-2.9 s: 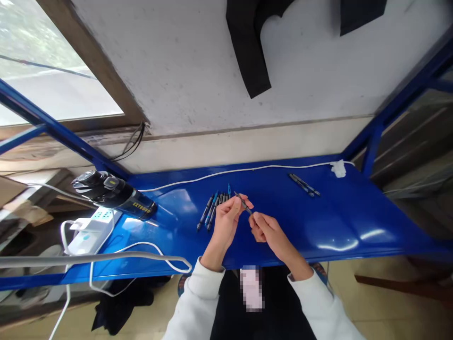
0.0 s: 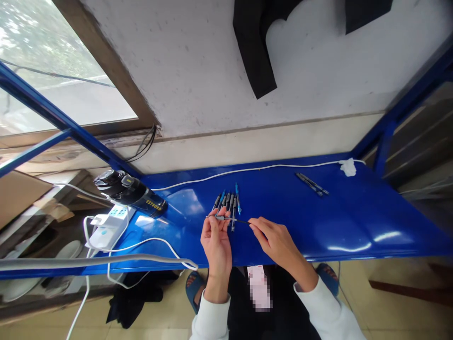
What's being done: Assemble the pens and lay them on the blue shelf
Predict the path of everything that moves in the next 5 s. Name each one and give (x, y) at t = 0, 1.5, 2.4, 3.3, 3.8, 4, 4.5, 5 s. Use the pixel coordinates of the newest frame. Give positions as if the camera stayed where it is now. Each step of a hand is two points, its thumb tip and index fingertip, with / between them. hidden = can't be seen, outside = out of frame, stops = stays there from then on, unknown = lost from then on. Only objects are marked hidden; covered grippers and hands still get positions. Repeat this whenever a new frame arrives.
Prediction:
grey-grip click pen: (230, 219) (238, 224) (243, 228) stops
left hand: (213, 215)/(216, 210) (239, 224)/(230, 212) (249, 229)/(245, 226) (245, 226)/(247, 224) stops
right hand: (253, 226)/(245, 224) (254, 227)/(255, 228) (254, 231)/(249, 227) (254, 230)/(254, 234) (252, 230)/(254, 232) (250, 232)/(251, 230) (250, 231)/(252, 230) (254, 228)/(255, 236)

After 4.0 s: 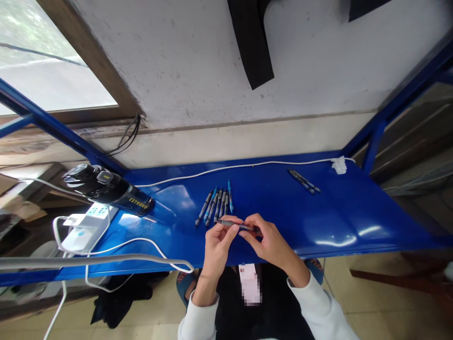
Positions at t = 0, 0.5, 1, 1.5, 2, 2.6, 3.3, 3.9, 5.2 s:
grey-grip click pen: (239, 226) (238, 226) (237, 227) (237, 228) (248, 258) (265, 184) (251, 177) stops
left hand: (238, 225)/(241, 222) (236, 224)/(240, 222) (236, 226)/(240, 224) (236, 228)/(240, 227) (248, 259)/(259, 266) (250, 271)/(239, 264) (254, 266)/(244, 259) (253, 280)/(241, 264) (253, 283)/(238, 267)
right hand: (242, 231)/(243, 229) (243, 231)/(244, 229) (246, 227)/(248, 236) (248, 223)/(252, 243) (257, 256)/(266, 278) (283, 160)/(281, 170) (262, 161)/(261, 173) stops

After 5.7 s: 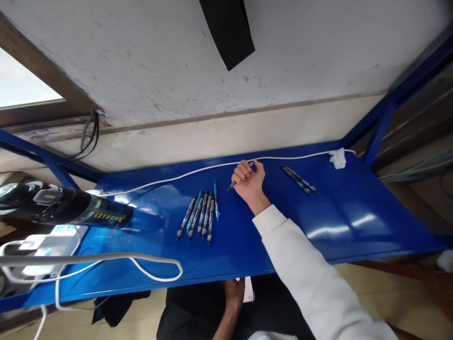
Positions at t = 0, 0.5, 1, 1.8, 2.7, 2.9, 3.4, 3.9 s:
grey-grip click pen: (240, 178) (240, 176) (237, 164) (224, 199) (218, 205) stops
grey-grip click pen: (296, 180) (296, 180) (296, 180) (296, 180) (296, 180) (296, 180) (288, 190) (223, 233)
left hand: (245, 270)/(235, 260) (247, 283)/(234, 265) unknown
right hand: (251, 159)/(251, 171) (253, 158)/(251, 170) (252, 154)/(241, 163) (215, 227)/(214, 200) (305, 189)/(308, 185) (304, 190)/(306, 187) (296, 204)/(290, 199) (233, 236)/(233, 252)

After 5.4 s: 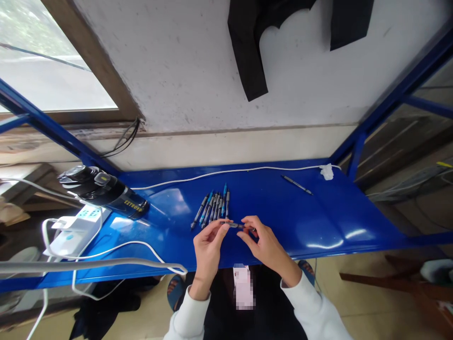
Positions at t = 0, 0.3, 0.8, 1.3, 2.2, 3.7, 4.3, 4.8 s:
grey-grip click pen: (238, 226) (238, 226) (237, 225) (236, 225) (220, 221) (218, 225) (236, 229) (236, 231)
left hand: (228, 224)/(228, 221) (230, 225)/(230, 221) (229, 224)/(230, 221) (222, 223)/(220, 222) (205, 219)/(208, 215) (222, 225)/(223, 225) (240, 230)/(242, 230) (242, 233)/(242, 230)
right hand: (241, 231)/(239, 225) (243, 229)/(240, 227) (243, 230)/(241, 228) (243, 230)/(239, 224) (245, 227)/(240, 223) (252, 224)/(251, 224) (245, 231)/(244, 230) (242, 234)/(243, 232)

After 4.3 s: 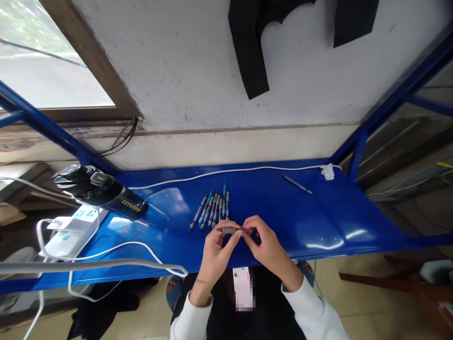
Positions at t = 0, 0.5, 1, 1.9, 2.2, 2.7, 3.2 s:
right hand: (245, 232)/(244, 231) (242, 235)/(243, 232) (243, 234)/(240, 233) (241, 233)/(243, 235) (239, 237)/(242, 237) (243, 233)/(245, 247) (241, 236)/(245, 237)

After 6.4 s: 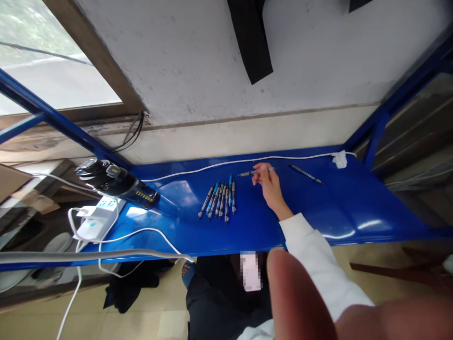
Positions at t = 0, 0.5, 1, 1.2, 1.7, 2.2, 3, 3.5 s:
grey-grip click pen: (256, 172) (237, 198) stops
grey-grip click pen: (306, 174) (306, 174) (306, 174) (308, 172) (288, 188) (261, 169) stops
right hand: (263, 165)/(254, 169) (231, 216)/(229, 194) (313, 180)/(317, 173) (313, 178)/(313, 180) (285, 168)/(281, 176) (270, 154)/(270, 169) (277, 156)/(275, 170) (274, 157)/(274, 170)

